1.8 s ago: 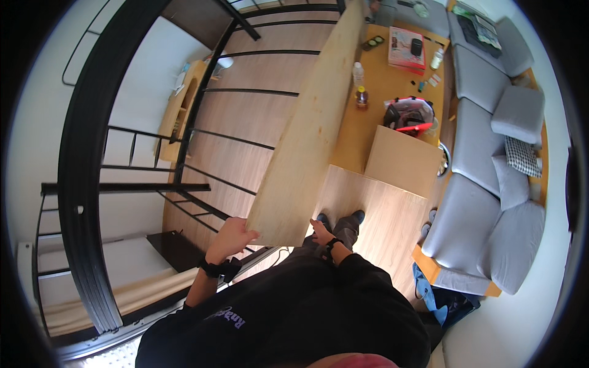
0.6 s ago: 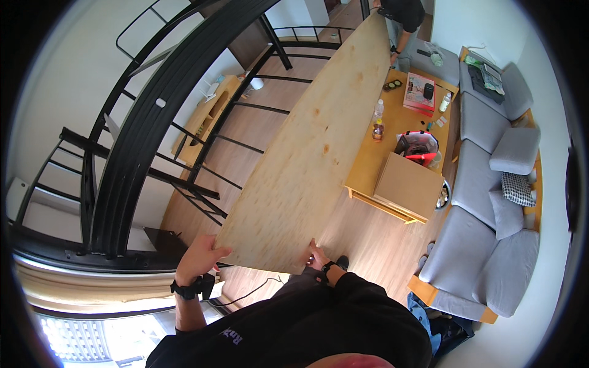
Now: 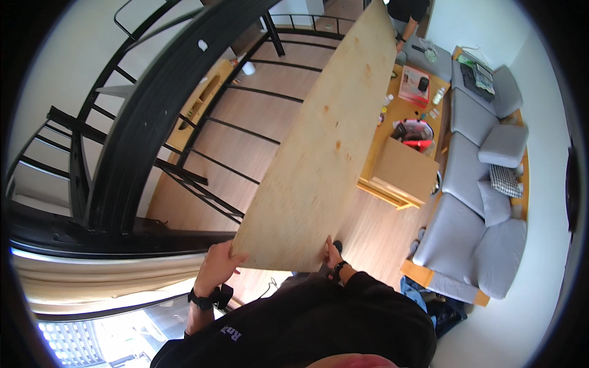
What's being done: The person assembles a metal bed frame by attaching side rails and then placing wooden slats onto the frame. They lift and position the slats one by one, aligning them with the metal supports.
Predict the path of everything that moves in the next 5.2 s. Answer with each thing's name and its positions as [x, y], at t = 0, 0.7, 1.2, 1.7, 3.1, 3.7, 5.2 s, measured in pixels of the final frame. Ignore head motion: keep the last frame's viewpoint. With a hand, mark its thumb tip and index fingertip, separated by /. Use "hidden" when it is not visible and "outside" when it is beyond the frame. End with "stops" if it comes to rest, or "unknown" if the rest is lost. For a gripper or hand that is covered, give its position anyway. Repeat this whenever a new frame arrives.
large plywood board: [324, 145] [321, 152] [318, 159] [317, 167] [337, 164] [339, 162] [342, 162]
left hand: [246, 254]/[244, 247] [236, 266]/[235, 259] [231, 274]/[233, 268] [235, 276]/[237, 271] [263, 260]/[266, 261] [271, 254]/[275, 257] [272, 252]/[276, 255]
right hand: [329, 235]/[322, 242] [332, 244]/[324, 248] [334, 251]/[335, 257] [344, 257]/[346, 264] [393, 253]/[394, 254] [395, 250]/[399, 248] [391, 247]/[389, 243]

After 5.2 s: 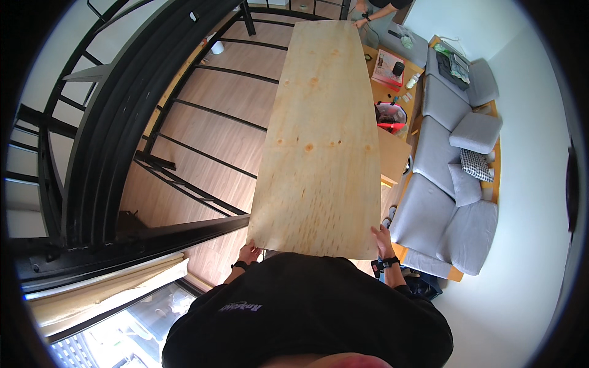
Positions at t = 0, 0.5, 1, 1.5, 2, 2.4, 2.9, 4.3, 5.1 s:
large plywood board: [320, 144] [323, 148] [321, 149] [321, 142] [321, 140] [320, 133] [316, 125] [313, 111] [306, 112]
left hand: [251, 238]/[256, 240] [261, 244]/[270, 247] [257, 241]/[269, 246] [264, 241]/[273, 248] [269, 241]/[278, 248] [275, 239]/[284, 246] [260, 229]/[270, 232] [243, 262]/[247, 260] [245, 281]/[247, 280]
right hand: [371, 227]/[369, 224] [371, 234]/[371, 231] [368, 236]/[368, 232] [366, 234]/[370, 232] [358, 231]/[365, 235] [360, 217]/[367, 220] [369, 205]/[369, 206] [353, 197]/[353, 199] [351, 188]/[349, 190]

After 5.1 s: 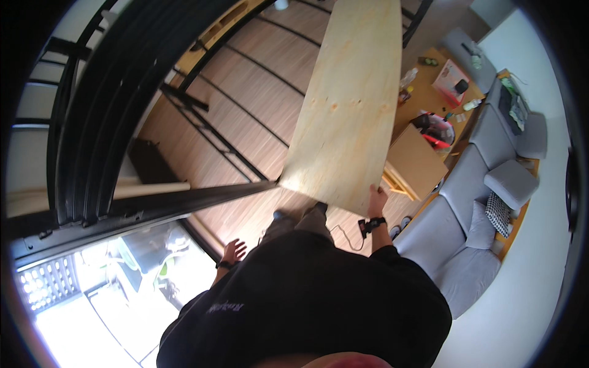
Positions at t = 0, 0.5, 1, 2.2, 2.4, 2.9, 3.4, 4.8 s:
large plywood board: [352, 92] [352, 92] [335, 84] [276, 88] [281, 82] [321, 52] stops
left hand: [236, 239]/[239, 238] [237, 239]/[240, 239] [233, 242]/[237, 242] [208, 263]/[212, 262] [208, 267]/[212, 265] [189, 240]/[195, 236] [179, 229]/[184, 226] [176, 104]/[178, 102]
right hand: [372, 185]/[369, 186] [375, 178]/[373, 176] [351, 168]/[349, 169] [273, 139]/[279, 139] [283, 148]/[284, 150] [291, 209]/[291, 214] [226, 194]/[226, 191] [250, 119]/[257, 120]

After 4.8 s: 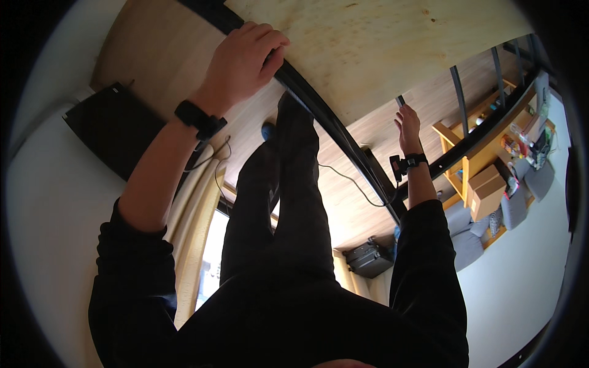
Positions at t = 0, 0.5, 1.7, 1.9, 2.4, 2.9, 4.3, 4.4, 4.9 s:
large plywood board: [396, 18] outside outside outside outside outside outside outside hidden
left hand: [278, 50]/[284, 44] [275, 45]/[268, 40] [287, 58]/[282, 55] [285, 59]/[282, 57] [281, 61]/[275, 61] stops
right hand: [402, 108]/[403, 104] [396, 98]/[406, 95] [393, 84]/[397, 80] [389, 86]/[396, 83] [394, 75]/[406, 73] [412, 57]/[412, 59] [410, 58]/[411, 60] [409, 58]/[410, 60] [411, 56]/[415, 61]

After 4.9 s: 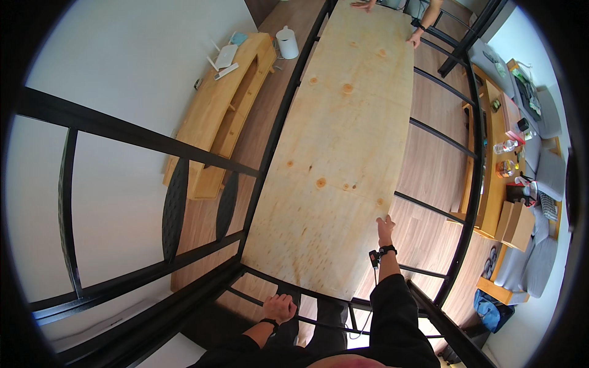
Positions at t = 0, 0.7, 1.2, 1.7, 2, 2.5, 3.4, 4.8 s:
large plywood board: [338, 144] [336, 145] [335, 144] [333, 144] [333, 144] [331, 160] [336, 161] [331, 174]
right hand: [377, 219]/[385, 214] [375, 219]/[383, 214] [374, 219]/[383, 213] [373, 218]/[382, 211] [371, 217]/[380, 211] [373, 226]/[379, 218] [372, 243]/[375, 243] [348, 286]/[354, 280]

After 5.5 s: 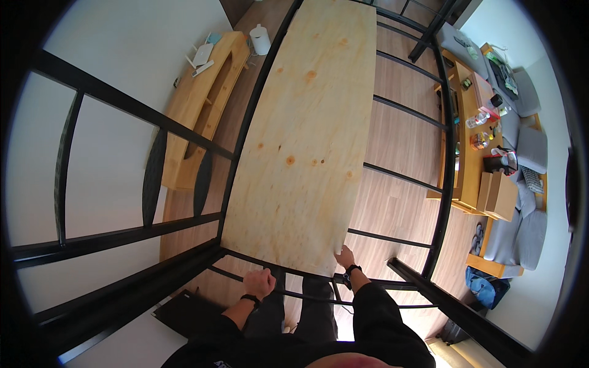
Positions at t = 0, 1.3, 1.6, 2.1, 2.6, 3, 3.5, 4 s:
large plywood board: [306, 129] [312, 135] [310, 140] [312, 144] [319, 145] [320, 144] [317, 134] [316, 134]
right hand: [333, 252]/[339, 247] [342, 250]/[349, 243] [341, 252]/[346, 242] [340, 254]/[345, 244] [346, 256]/[352, 246] [345, 257]/[351, 248] [355, 223]/[367, 214] [352, 199]/[364, 201]

